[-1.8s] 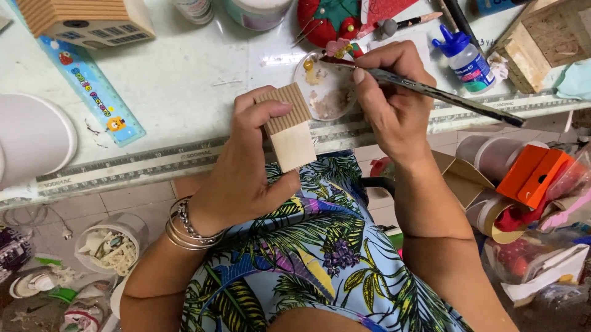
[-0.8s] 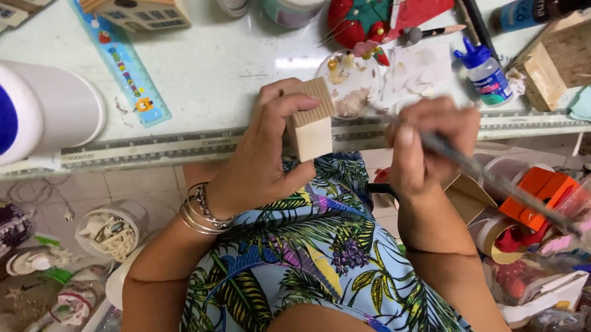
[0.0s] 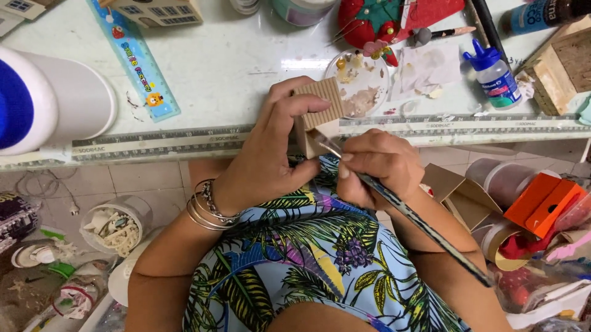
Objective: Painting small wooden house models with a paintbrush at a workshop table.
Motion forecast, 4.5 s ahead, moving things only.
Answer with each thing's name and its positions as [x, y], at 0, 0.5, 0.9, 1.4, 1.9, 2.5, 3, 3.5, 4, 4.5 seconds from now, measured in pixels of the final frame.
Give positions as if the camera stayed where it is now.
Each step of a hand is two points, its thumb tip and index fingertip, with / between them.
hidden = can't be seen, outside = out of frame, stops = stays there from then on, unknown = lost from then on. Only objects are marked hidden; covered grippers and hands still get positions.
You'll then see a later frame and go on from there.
small wooden house model: [318, 117] [299, 113] [297, 121] [301, 110] [306, 110] [306, 107] [301, 100] [299, 104] [297, 95] [301, 98]
long dark paintbrush: [404, 208] [426, 210] [424, 222] [407, 210] [381, 204] [414, 200] [439, 172] [465, 144] [492, 113] [409, 183]
left hand: [312, 156]/[323, 106] [322, 143]/[285, 106] [336, 153]/[277, 100] [298, 127]/[272, 114] [304, 129]/[276, 113] [308, 132]/[275, 109] [299, 136]/[269, 88] [304, 139]/[271, 79] [299, 131]/[280, 75] [300, 133]/[282, 81]
right hand: [342, 166]/[349, 161] [374, 172]/[378, 170] [365, 180]/[371, 173] [354, 172]/[358, 169] [327, 163]/[333, 165] [359, 159]/[368, 161] unknown

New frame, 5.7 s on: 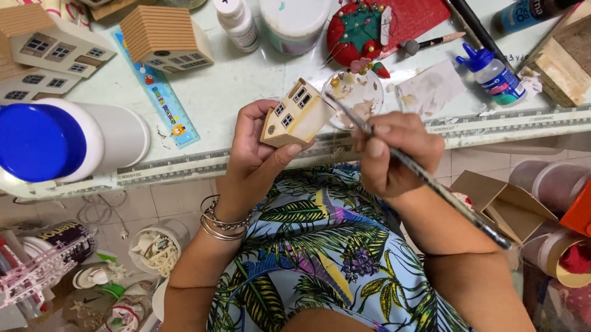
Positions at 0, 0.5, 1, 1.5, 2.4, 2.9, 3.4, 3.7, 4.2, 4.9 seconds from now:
small wooden house model: [296, 114] [296, 114] [295, 115] [295, 115] [291, 156] [292, 157] [282, 162] [288, 144] [294, 124] [293, 124]
long dark paintbrush: [418, 171] [383, 198] [398, 182] [412, 189] [427, 198] [428, 219] [454, 224] [426, 239] [383, 233] [392, 221]
left hand: [295, 146]/[276, 107] [292, 144]/[277, 107] [296, 146]/[281, 109] [293, 144]/[282, 104] [286, 133]/[301, 139] [282, 132]/[297, 141] [259, 141]/[301, 132] [258, 133]/[291, 112] [257, 141]/[267, 100] [259, 150]/[263, 106]
right hand: [373, 145]/[371, 135] [337, 178]/[339, 169] [356, 158]/[359, 147] [363, 166]/[367, 162] [339, 188]/[339, 188] [337, 210]/[345, 215] [404, 213]/[418, 204] [366, 211]/[376, 207] [336, 196]/[347, 194] [343, 195]/[346, 188]

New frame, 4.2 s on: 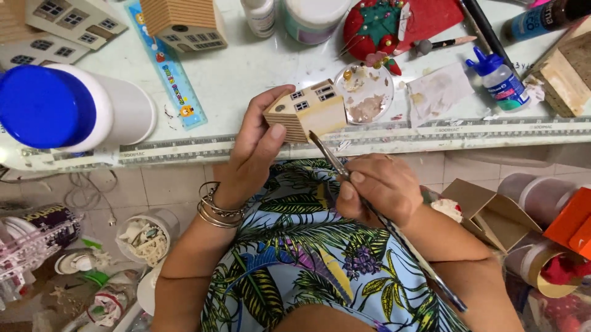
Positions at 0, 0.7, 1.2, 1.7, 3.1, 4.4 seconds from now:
small wooden house model: [306, 112] [305, 111] [303, 114] [302, 114] [323, 115] [310, 107]
long dark paintbrush: [388, 222] [395, 213] [399, 204] [440, 220] [407, 197] [422, 126]
left hand: [269, 125]/[280, 86] [270, 134]/[276, 92] [273, 140]/[277, 97] [280, 146]/[279, 99] [300, 143]/[307, 121] [291, 132]/[284, 109]
right hand: [342, 185]/[355, 183] [348, 186]/[352, 178] [350, 181]/[355, 175] [405, 185]/[427, 190] [342, 165]/[340, 170] [393, 95]/[395, 91]

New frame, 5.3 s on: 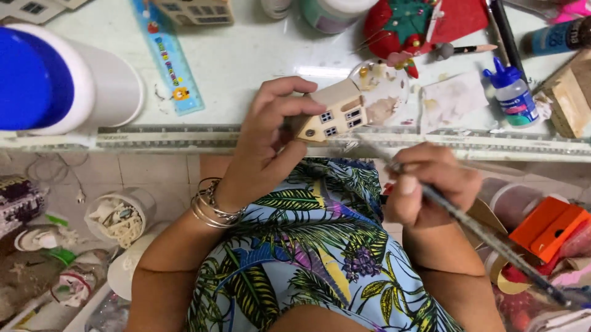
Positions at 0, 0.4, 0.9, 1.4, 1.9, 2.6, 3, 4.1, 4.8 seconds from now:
small wooden house model: [331, 112] [332, 112] [333, 111] [333, 112] [332, 112] [332, 113] [333, 112] [331, 127] [324, 122]
long dark paintbrush: [467, 224] [400, 219] [400, 217] [410, 225] [388, 229] [395, 236] [418, 231] [391, 159] [406, 192]
left hand: [299, 138]/[320, 110] [297, 140]/[328, 114] [303, 139]/[330, 114] [301, 141]/[329, 115] [297, 142]/[330, 114] [303, 140]/[329, 117] [304, 138]/[324, 113] [320, 180]/[307, 103] [329, 158]/[313, 96]
right hand: [409, 170]/[403, 180] [343, 176]/[339, 169] [349, 170]/[361, 162] [352, 181]/[352, 176] [339, 184]/[344, 173] [348, 188]/[351, 178] [368, 189]/[367, 188] [337, 156]/[383, 133] [395, 188]/[397, 186]

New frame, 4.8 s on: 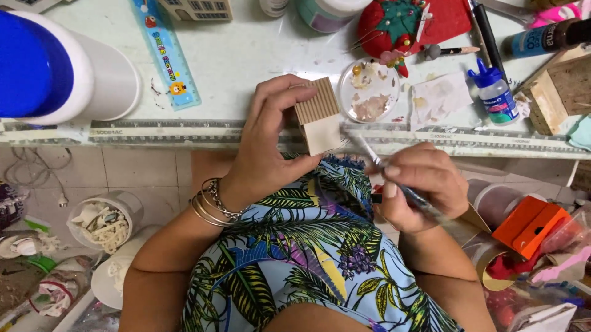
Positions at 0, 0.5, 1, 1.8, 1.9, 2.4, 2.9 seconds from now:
small wooden house model: [319, 116] [320, 116] [320, 117] [320, 127] [325, 128] [335, 119] [336, 118]
long dark paintbrush: [399, 183] [385, 193] [407, 205] [449, 134] [440, 129] [448, 141] [440, 182]
left hand: [324, 152]/[310, 91] [324, 147]/[312, 93] [322, 143]/[319, 99] [328, 168]/[318, 95] [331, 169]/[321, 94] [334, 155]/[331, 87] [325, 148]/[336, 90]
right hand: [389, 179]/[390, 177] [354, 173]/[359, 163] [367, 179]/[372, 175] [420, 113]/[423, 113] [411, 109]/[411, 104] [413, 117]/[414, 115] [391, 154]/[376, 162]

